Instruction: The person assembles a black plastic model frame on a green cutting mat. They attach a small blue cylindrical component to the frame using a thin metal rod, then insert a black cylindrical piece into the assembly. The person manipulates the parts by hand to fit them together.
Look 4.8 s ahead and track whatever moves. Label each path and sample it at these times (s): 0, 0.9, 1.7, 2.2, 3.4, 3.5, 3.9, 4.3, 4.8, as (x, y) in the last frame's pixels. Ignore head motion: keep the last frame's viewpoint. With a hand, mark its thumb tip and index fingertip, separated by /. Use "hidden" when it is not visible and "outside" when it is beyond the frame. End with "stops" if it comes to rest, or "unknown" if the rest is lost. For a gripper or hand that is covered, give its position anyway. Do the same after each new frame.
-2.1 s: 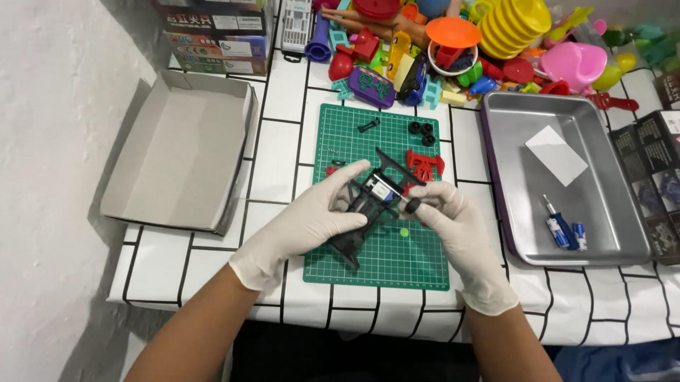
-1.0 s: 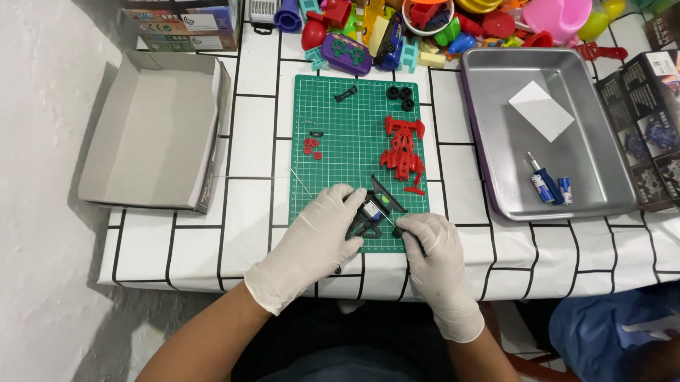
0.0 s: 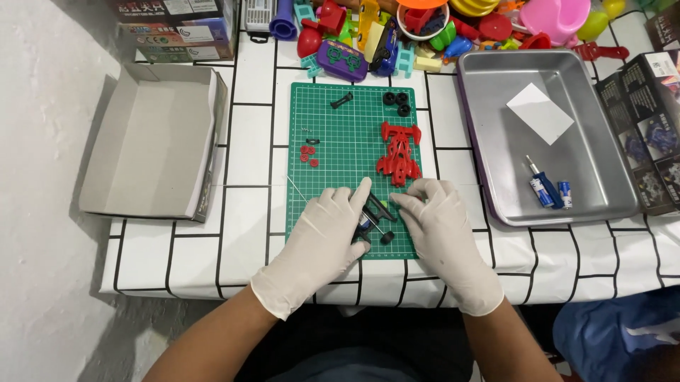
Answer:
black plastic model car chassis with motor: (363, 225) (358, 231) (358, 231) (358, 231) (357, 228) (356, 229) (358, 224) (353, 227) (355, 245)
black wheel on thin metal axle: (387, 238) (387, 238) (387, 238) (392, 235) (392, 232) (391, 232) (397, 229) (398, 231) (409, 241)
small lime green gear: (384, 205) (381, 208) (364, 202) (363, 202) hidden hidden hidden (361, 199) hidden
left hand: (362, 245)/(363, 181) (376, 213)/(374, 216) (359, 201)/(354, 214) (357, 201)/(351, 214) (350, 196)/(351, 206) (350, 193)/(351, 204) (362, 193)/(369, 199) (353, 200)/(362, 189) (350, 221)/(354, 201)
right hand: (404, 210)/(394, 200) (384, 209)/(384, 209) (394, 249)/(405, 223) (389, 241)/(397, 228) (388, 237)/(395, 225) (389, 238)/(396, 225) (396, 237)/(402, 222) (398, 241)/(406, 224) (412, 249)/(418, 230)

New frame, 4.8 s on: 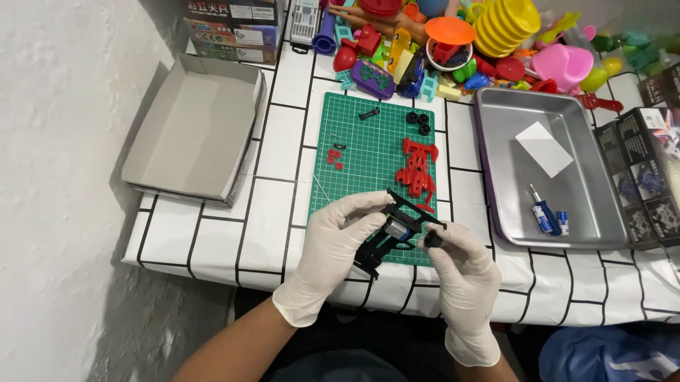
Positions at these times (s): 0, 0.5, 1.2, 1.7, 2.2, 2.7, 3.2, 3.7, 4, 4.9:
black plastic model car chassis with motor: (387, 236) (393, 262) (397, 272) (395, 269) (398, 276) (400, 281) (396, 266) (389, 207) (390, 202) (362, 103)
black wheel on thin metal axle: (432, 240) (445, 253) (451, 263) (446, 260) (451, 270) (440, 270) (432, 246) (380, 171) (355, 202) hidden
small lime green gear: hidden hidden hidden hidden hidden hidden hidden (360, 208) (377, 231) (373, 134)
left hand: (383, 215)/(388, 198) (389, 241)/(392, 219) (387, 248)/(391, 226) (384, 248)/(388, 227) (391, 262)/(391, 238) (394, 265)/(395, 245) (387, 243)/(388, 225) (329, 189)/(345, 170) (337, 170)/(371, 181) (367, 109)/(369, 99)
right hand: (432, 250)/(439, 233) (439, 260)/(454, 244) (450, 272)/(453, 248) (445, 269)/(447, 246) (444, 270)/(452, 252) (437, 280)/(449, 254) (432, 253)/(430, 235) (415, 223)/(421, 182) (415, 178)/(420, 138) (417, 130)/(427, 126)

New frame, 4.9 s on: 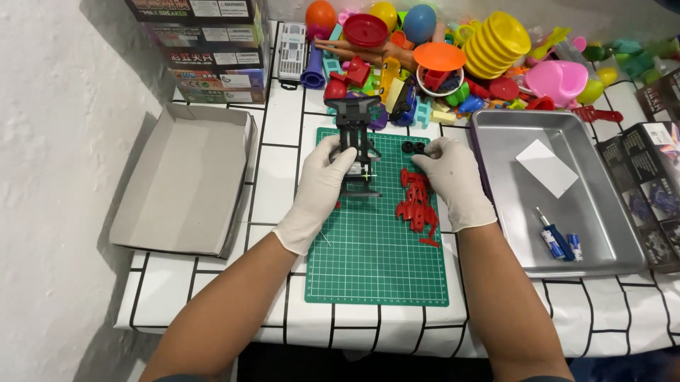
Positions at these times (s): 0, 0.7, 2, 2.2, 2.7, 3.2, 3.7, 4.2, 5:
small lime green gear: (368, 175) (365, 161) (368, 166) stops
small black wheel: (420, 159) (396, 151) (380, 165) stops
left hand: (360, 151)/(361, 139) (364, 154)/(343, 116) (364, 164)/(339, 117) (363, 166)/(341, 118) (367, 171)/(345, 121) (367, 170)/(344, 120) (367, 170)/(344, 119) (368, 171)/(346, 118) (365, 166)/(341, 114)
right hand: (413, 160)/(424, 154) (396, 157)/(392, 130) (386, 168)/(383, 156) (382, 170)/(379, 158) (387, 167)/(381, 160) (388, 171)/(383, 161) (385, 174)/(384, 163) (379, 178)/(380, 167) (377, 173)/(376, 161)

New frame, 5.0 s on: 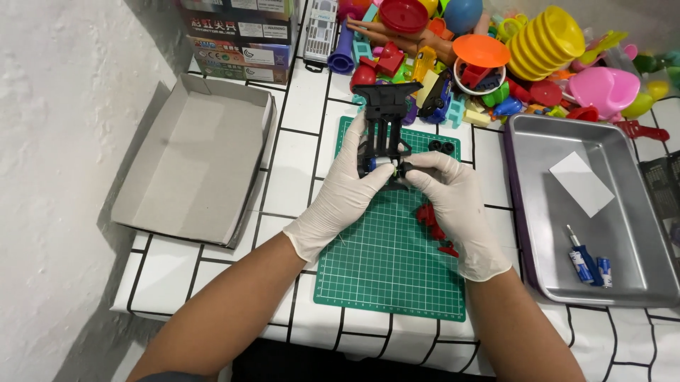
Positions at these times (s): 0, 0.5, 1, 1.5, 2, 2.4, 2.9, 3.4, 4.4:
left hand: (392, 165)/(372, 106) (394, 163)/(384, 127) (396, 166)/(385, 132) (394, 161)/(381, 130) (393, 161)/(381, 129) (395, 167)/(383, 134) (394, 162)/(382, 127) stops
right hand: (402, 174)/(403, 160) (403, 175)/(403, 161) (411, 173)/(411, 159) (414, 167)/(413, 158) (411, 176)/(412, 157) (406, 172)/(405, 160) (407, 174)/(400, 174) (414, 170)/(407, 175) (418, 167)/(409, 160)

